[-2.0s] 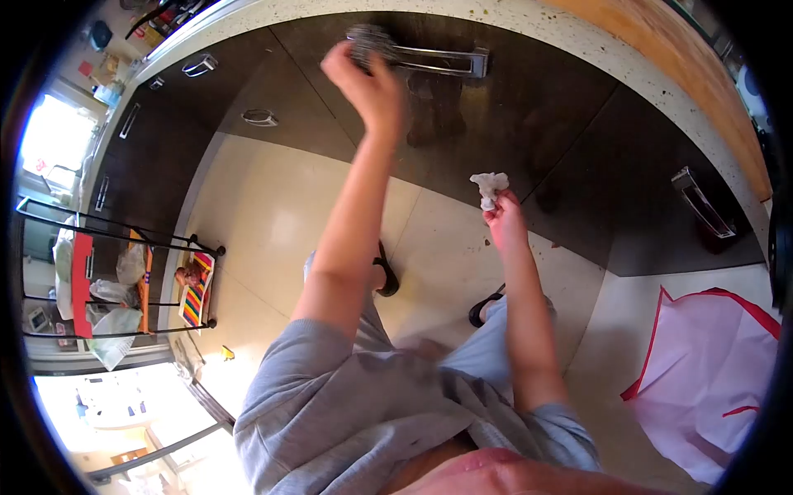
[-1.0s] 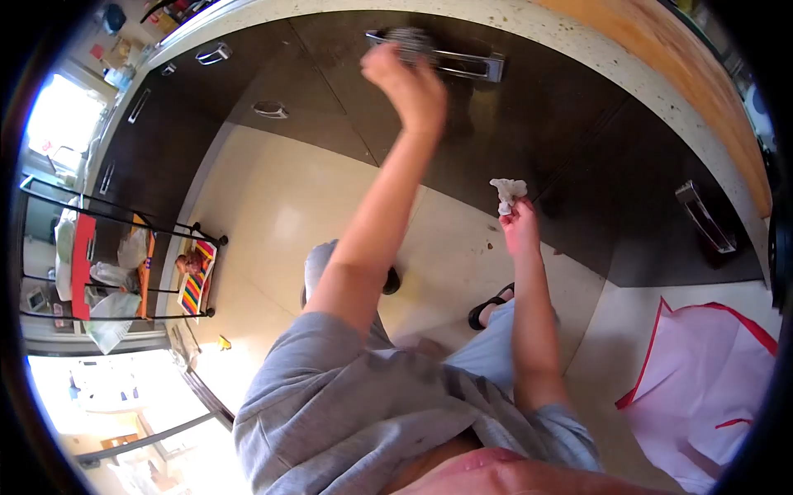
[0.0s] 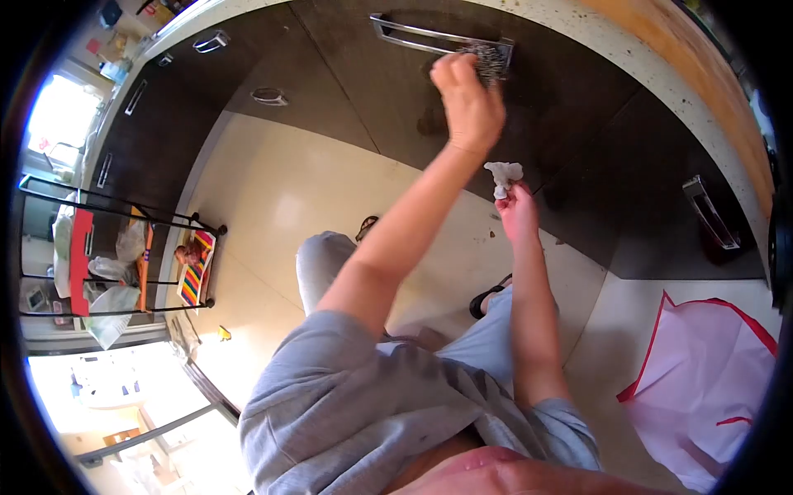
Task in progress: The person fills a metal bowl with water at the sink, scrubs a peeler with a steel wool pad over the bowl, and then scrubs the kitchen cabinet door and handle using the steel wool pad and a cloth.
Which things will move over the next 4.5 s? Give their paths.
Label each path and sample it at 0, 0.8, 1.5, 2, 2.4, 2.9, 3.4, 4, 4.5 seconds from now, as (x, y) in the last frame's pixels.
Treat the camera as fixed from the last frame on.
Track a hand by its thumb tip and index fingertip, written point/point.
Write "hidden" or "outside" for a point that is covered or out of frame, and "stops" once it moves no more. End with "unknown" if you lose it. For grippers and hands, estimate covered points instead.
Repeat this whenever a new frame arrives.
steel wool pad: (486, 61) (490, 65) (368, 33) (372, 31) (464, 34) (473, 36) (541, 68) (477, 90) (508, 54)
small crumpled white cloth: (503, 176) (511, 174) (525, 179) (522, 176) (512, 173) (521, 177) (518, 174) (516, 173) (507, 171)
left hand: (488, 79)/(473, 59) (489, 82)/(474, 66) (371, 40)/(353, 33) (386, 36)/(366, 26) (455, 43)/(448, 22) (486, 42)/(480, 26) (525, 100)/(551, 84) (457, 105)/(477, 87) (493, 66)/(490, 43)
right hand: (514, 183)/(511, 177) (520, 182)/(518, 174) (532, 185)/(531, 177) (530, 182)/(528, 175) (522, 181)/(520, 174) (528, 184)/(526, 179) (527, 182)/(525, 177) (525, 182)/(523, 176) (519, 178)/(516, 172)

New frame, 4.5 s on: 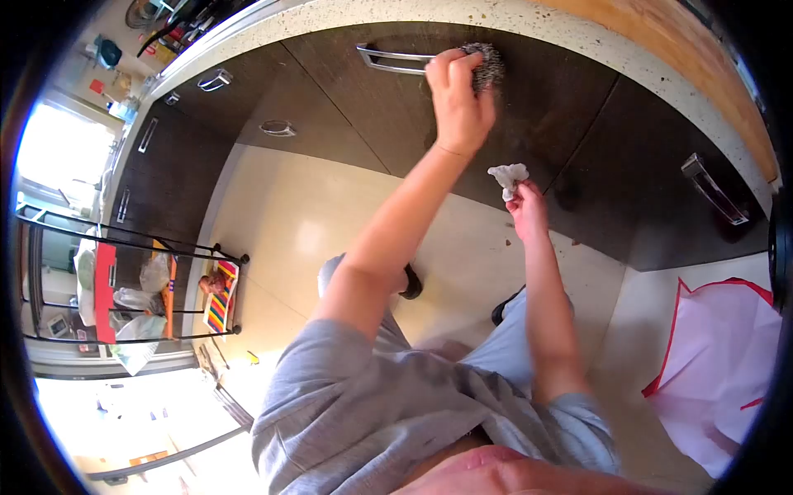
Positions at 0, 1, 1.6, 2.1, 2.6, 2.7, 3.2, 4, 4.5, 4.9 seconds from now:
steel wool pad: (483, 66) (637, 138) (736, 203) (739, 210) (749, 224) (745, 229) (668, 161) (682, 176) (673, 157) (699, 169)
small crumpled white cloth: (508, 178) (565, 211) (624, 234) (641, 251) (634, 238) (632, 236) (642, 243) (639, 240) (637, 238) (631, 236)
left hand: (472, 79)/(464, 58) (627, 155)/(644, 141) (713, 201)/(736, 218) (723, 211)/(738, 219) (729, 237)/(739, 242) (725, 237)/(734, 239) (653, 168)/(680, 176) (667, 177)/(695, 183) (654, 160)/(682, 163) (679, 165)/(705, 169)
right hand: (520, 184)/(517, 178) (573, 222)/(571, 219) (628, 246)/(626, 241) (641, 262)/(641, 259) (636, 251)/(635, 246) (634, 249)/(635, 245) (644, 253)/(644, 249) (642, 250)/(641, 246) (641, 248)/(641, 244) (634, 246)/(634, 244)

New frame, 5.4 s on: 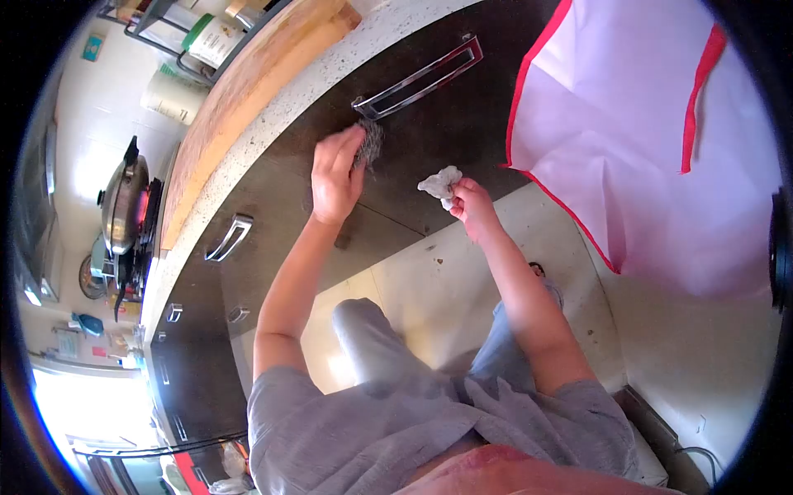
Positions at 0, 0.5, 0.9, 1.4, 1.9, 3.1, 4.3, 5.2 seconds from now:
steel wool pad: (365, 142) (458, 53) (466, 50) (423, 257) (416, 199) (481, 37) (469, 38) (336, 122)
small crumpled white cloth: (440, 186) (453, 179) (459, 185) (437, 273) (378, 252) (402, 280) stops
left hand: (359, 150)/(363, 125) (449, 66)/(453, 42) (457, 61)/(459, 38) (400, 252)/(419, 238) (367, 247)/(382, 230) (406, 287)/(407, 271) (409, 292)/(409, 275) (404, 288)/(406, 282)
right hand: (452, 188)/(448, 184) (465, 183)/(462, 180) (473, 187)/(471, 183) (437, 248)/(434, 241) (412, 198)/(430, 169) (474, 38)/(480, 26) (452, 34)/(474, 27) (352, 135)/(332, 131)

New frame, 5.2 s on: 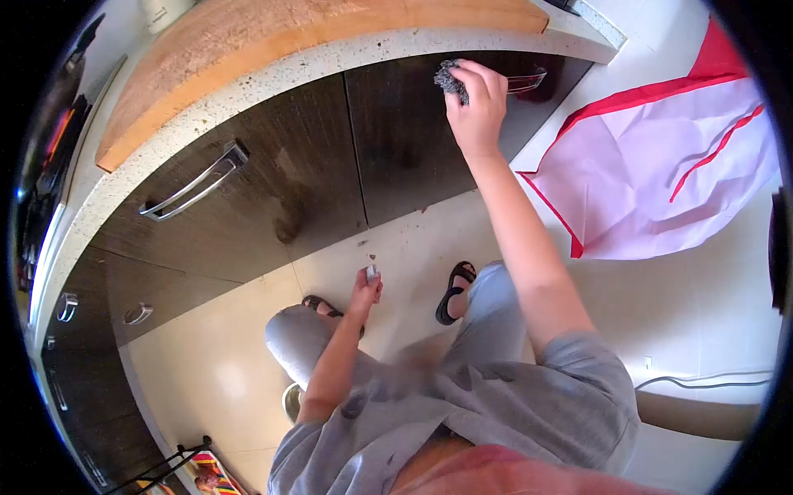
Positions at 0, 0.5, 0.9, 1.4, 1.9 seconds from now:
steel wool pad: (451, 79) (450, 116) (447, 86) (560, 83) (522, 93)
small crumpled white cloth: (370, 273) (361, 279) (355, 285) (358, 284) (366, 283)
left hand: (379, 275)/(376, 270) (369, 281)/(367, 274) (362, 287)/(360, 281) (363, 287)/(364, 281) (369, 283)/(373, 278)
right hand: (454, 98)/(450, 85) (451, 114)/(453, 106) (444, 91)/(454, 84) (558, 80)/(563, 80) (519, 86)/(531, 92)

